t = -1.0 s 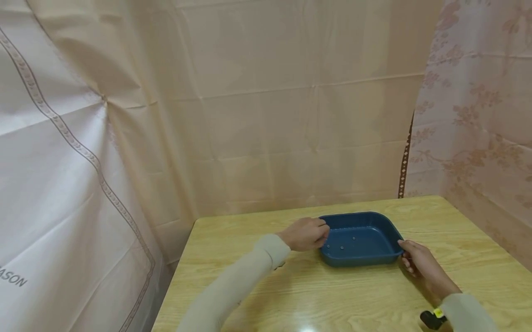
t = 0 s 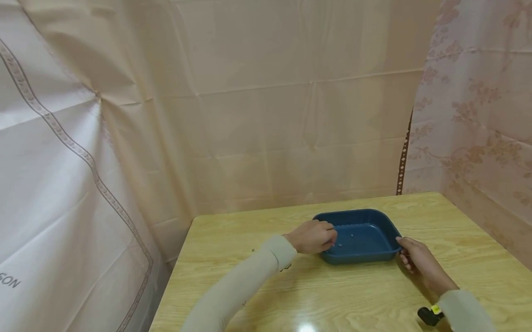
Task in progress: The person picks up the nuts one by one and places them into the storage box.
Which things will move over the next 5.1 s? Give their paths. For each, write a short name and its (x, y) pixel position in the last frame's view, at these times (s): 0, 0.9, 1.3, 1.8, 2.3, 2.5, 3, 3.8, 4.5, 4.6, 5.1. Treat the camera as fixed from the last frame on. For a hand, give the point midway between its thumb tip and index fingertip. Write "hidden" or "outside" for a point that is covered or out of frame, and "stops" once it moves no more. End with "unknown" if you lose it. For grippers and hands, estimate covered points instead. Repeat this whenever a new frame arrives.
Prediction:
left hand: (334, 245) (326, 243) (309, 239) (286, 244) (267, 246) (261, 247) (256, 251) (251, 253) stops

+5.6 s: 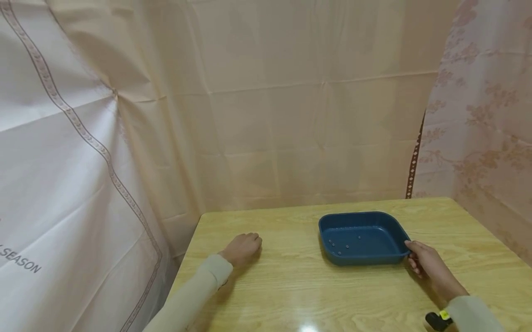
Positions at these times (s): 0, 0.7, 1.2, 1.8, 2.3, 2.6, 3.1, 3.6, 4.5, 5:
left hand: (258, 247) (263, 246) (267, 246) (275, 242) (285, 239) (291, 237) (300, 235) (311, 234) (330, 233) (340, 240)

